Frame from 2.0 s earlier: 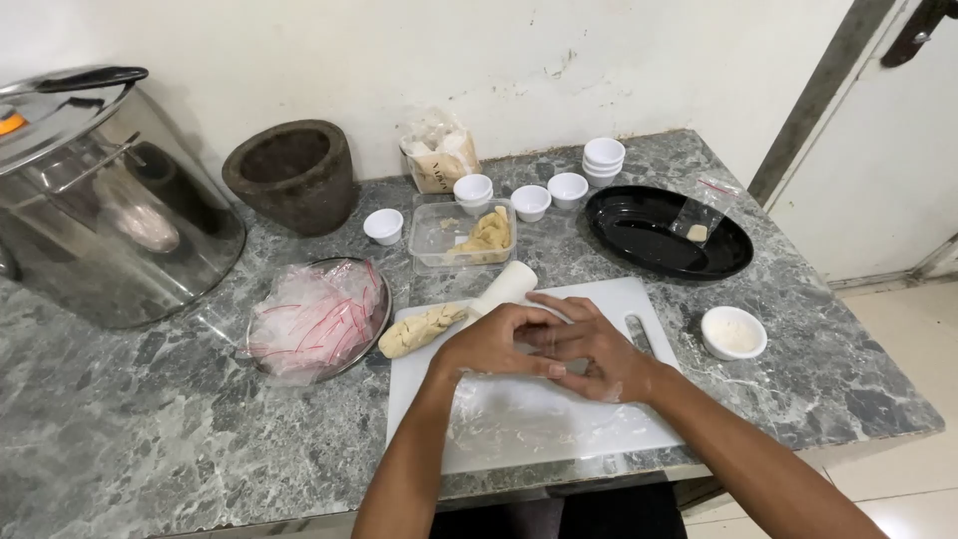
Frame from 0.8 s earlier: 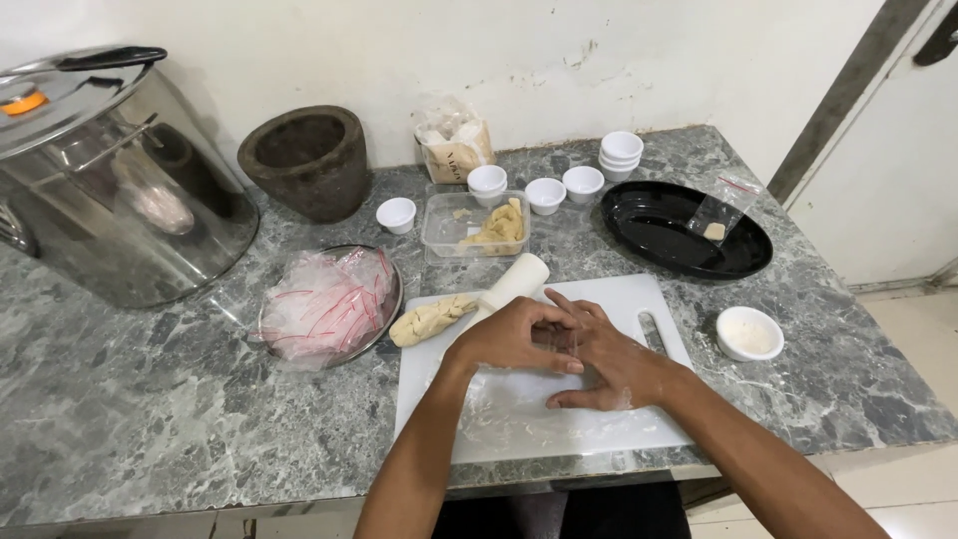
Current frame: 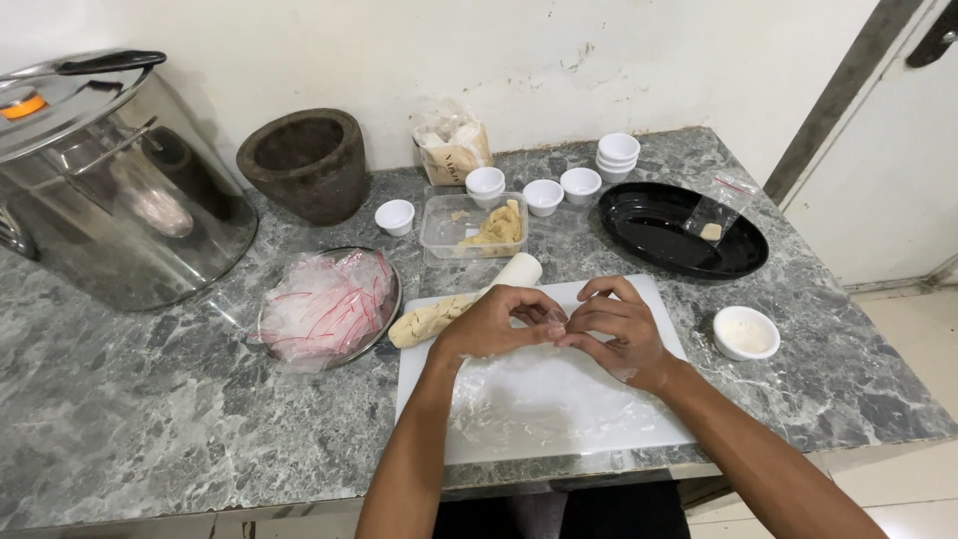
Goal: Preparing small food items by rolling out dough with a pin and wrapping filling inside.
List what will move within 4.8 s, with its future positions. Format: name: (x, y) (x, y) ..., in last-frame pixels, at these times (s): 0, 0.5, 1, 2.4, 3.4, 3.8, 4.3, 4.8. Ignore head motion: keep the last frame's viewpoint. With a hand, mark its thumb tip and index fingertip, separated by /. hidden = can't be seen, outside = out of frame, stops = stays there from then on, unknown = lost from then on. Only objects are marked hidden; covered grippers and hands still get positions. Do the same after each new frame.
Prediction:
small zip bag with a dough piece: (560, 329) (551, 334) (549, 325) (577, 308) (577, 315) (575, 319) (581, 298) (606, 223)
left hand: (558, 335)/(561, 321) (559, 333)/(570, 308) (544, 302)/(550, 274) (570, 320)/(557, 303) (574, 353)/(583, 322) (569, 364)/(577, 327) (558, 323)/(562, 281) (509, 263)/(514, 258)
right hand: (560, 346)/(567, 332) (560, 349)/(559, 333) (574, 307)/(567, 304) (586, 317)/(584, 305) (587, 296)/(588, 290) (585, 297)/(587, 292) (603, 278)/(601, 266) (624, 205)/(628, 203)

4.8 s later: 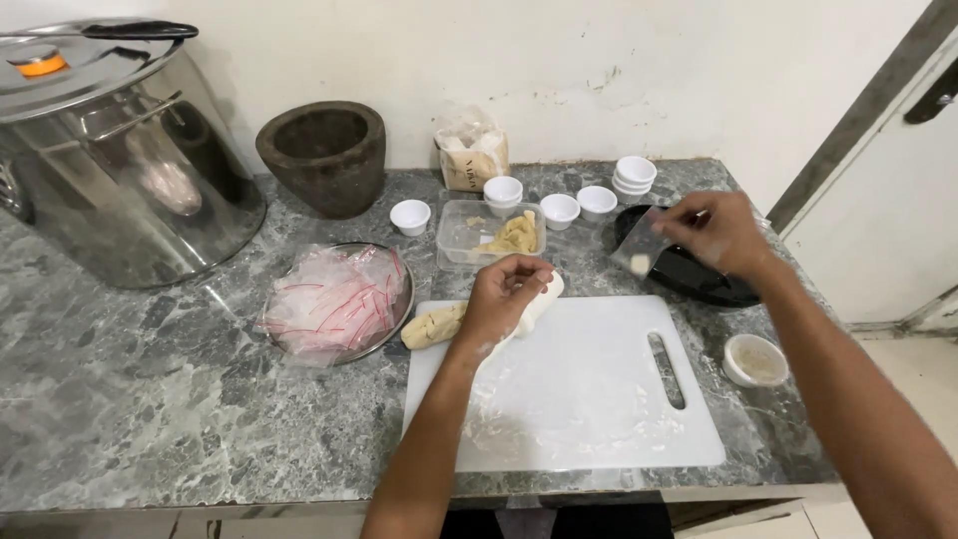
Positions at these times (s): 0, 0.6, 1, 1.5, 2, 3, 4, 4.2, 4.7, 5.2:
white rolling pin: (531, 310) (531, 310) (531, 310) (531, 310) (516, 321) (523, 322) (529, 330) stops
large lump of dough: (431, 326) (431, 326) (431, 326) (431, 326) (463, 320) (479, 285) (514, 317) stops
small zip bag with a dough piece: (644, 244) (694, 234) (694, 231) (700, 225) (713, 229) stops
left hand: (546, 275)/(550, 270) (534, 269)/(539, 263) (531, 267)/(536, 262) (518, 259)/(521, 252) (482, 273)/(467, 275) (498, 283)/(492, 270) (553, 340)/(535, 306) (555, 346)/(537, 308) (553, 354)/(539, 311) (554, 341)/(540, 309)
right hand: (659, 229)/(661, 227) (706, 215)/(699, 208) (711, 213)/(708, 207) (707, 195)/(708, 186) (546, 309)/(540, 299) (547, 324)/(549, 275) (547, 340)/(539, 310) (552, 340)/(544, 316) (552, 333)/(551, 311) (555, 329)/(553, 308)

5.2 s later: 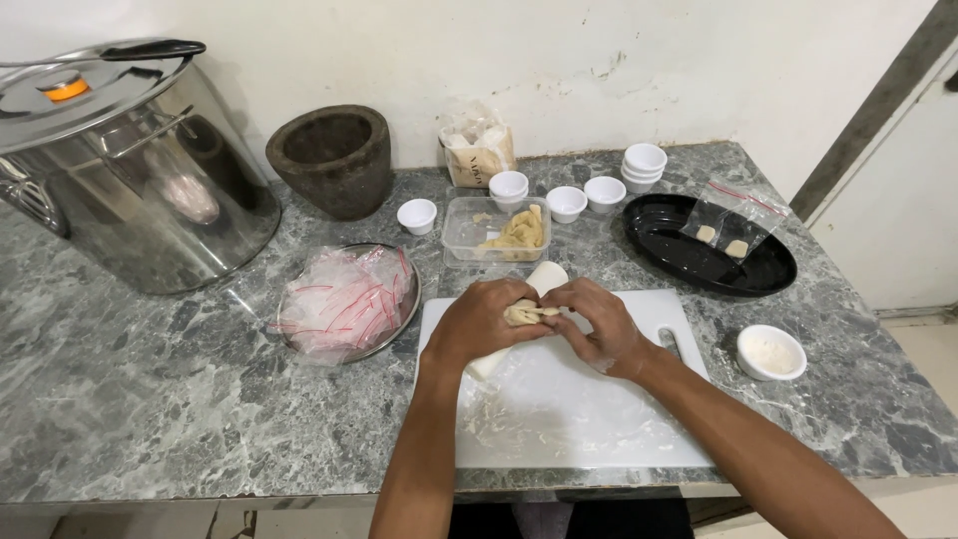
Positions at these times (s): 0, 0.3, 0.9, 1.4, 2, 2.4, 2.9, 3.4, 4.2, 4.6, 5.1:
large lump of dough: (522, 313) (527, 313) (528, 313) (519, 303) (526, 308) (535, 308) (533, 308) (535, 312) (540, 307) (510, 289) (462, 290)
small piece of dough: hidden hidden hidden hidden hidden hidden hidden hidden (577, 282) (591, 267) (558, 320)
left hand: (549, 334)/(535, 303) (554, 333)/(543, 290) (550, 333)/(535, 299) (545, 319)/(533, 291) (544, 311)/(539, 296) (552, 325)/(546, 293) (544, 314)/(540, 297) (543, 316)/(544, 304) (542, 317)/(544, 297) (522, 291)/(520, 274) (475, 277)/(467, 269)
right hand: (551, 322)/(548, 301) (553, 317)/(548, 300) (550, 317)/(547, 299) (558, 315)/(548, 294) (551, 323)/(550, 296) (559, 303)/(553, 296) (553, 325)/(552, 296) (562, 302)/(555, 298) (573, 287)/(568, 283) (599, 262)/(586, 254) (564, 330)/(552, 326)

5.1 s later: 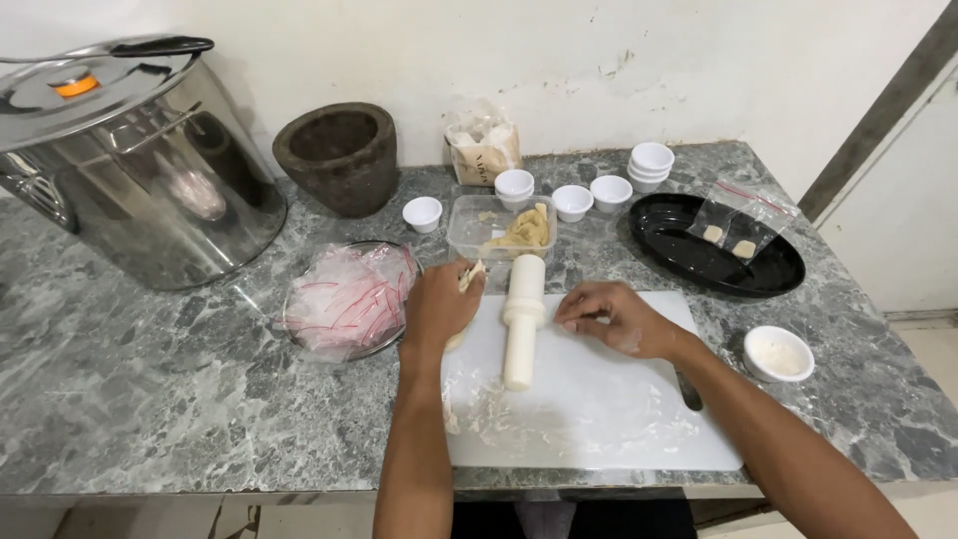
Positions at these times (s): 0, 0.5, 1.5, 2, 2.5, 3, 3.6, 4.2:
large lump of dough: (467, 287) (478, 299) (458, 315) stops
small piece of dough: (563, 319) (573, 339) hidden hidden (579, 338) hidden hidden (581, 349)
left hand: (480, 275)/(472, 267) (501, 297)/(486, 283) (549, 320)/(505, 300) (514, 341)/(507, 292) (517, 342)/(513, 293) (514, 344)/(513, 295) (511, 343)/(507, 294) (502, 334)/(523, 299)
right hand: (569, 329)/(557, 324) (577, 354)/(570, 342) (572, 346)/(563, 339) (589, 347)/(566, 342) (586, 348)/(574, 339) (589, 350)/(567, 345) (576, 350)/(573, 349) (602, 277)/(604, 287)

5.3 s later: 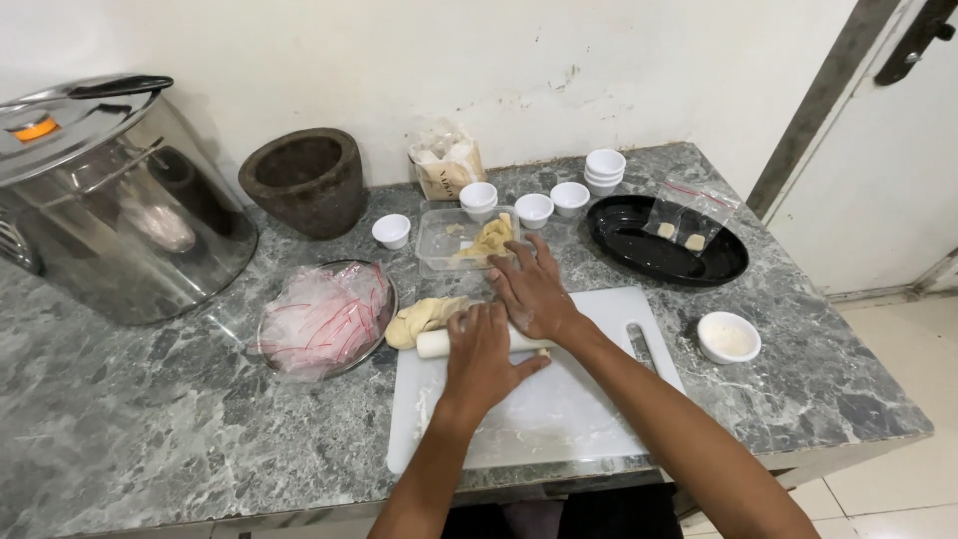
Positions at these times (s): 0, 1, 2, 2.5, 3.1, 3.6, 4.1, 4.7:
white rolling pin: (491, 340) (495, 343) (492, 379) (494, 365) (494, 346) (487, 382) (487, 345) (484, 364)
left hand: (550, 362)/(502, 306) (585, 284)/(567, 275) (593, 344)/(568, 338) (582, 316)/(564, 316) (559, 275)/(558, 278) (568, 317)/(550, 327) (546, 258)/(540, 266) (545, 296)/(541, 291)
right hand: (494, 278)/(493, 259) (508, 325)/(501, 273) (521, 382)/(510, 349) (519, 355)/(522, 331) (505, 315)/(503, 254) (527, 383)/(517, 353) (500, 313)/(494, 256) (515, 354)/(508, 312)

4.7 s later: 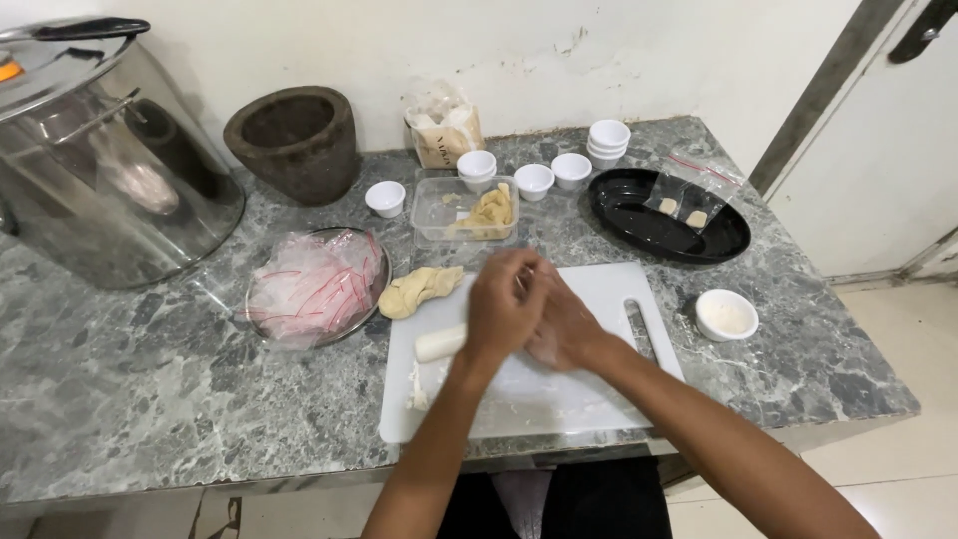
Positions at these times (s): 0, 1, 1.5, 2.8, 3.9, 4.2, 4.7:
white rolling pin: (482, 335) (482, 289) (492, 297) (485, 289) (495, 336) (483, 305) (468, 291)
left hand: (548, 266)/(544, 262) (500, 303)/(469, 263) (512, 326)/(489, 273) (494, 315)/(461, 276) (492, 355)/(482, 309) (484, 336)/(463, 296) (463, 321)/(438, 300)
right hand: (514, 326)/(508, 283) (542, 322)/(539, 312) (490, 214)/(490, 207) (530, 227)/(518, 214) (489, 285)/(484, 244) (482, 224)/(489, 191) (533, 312)/(520, 289)

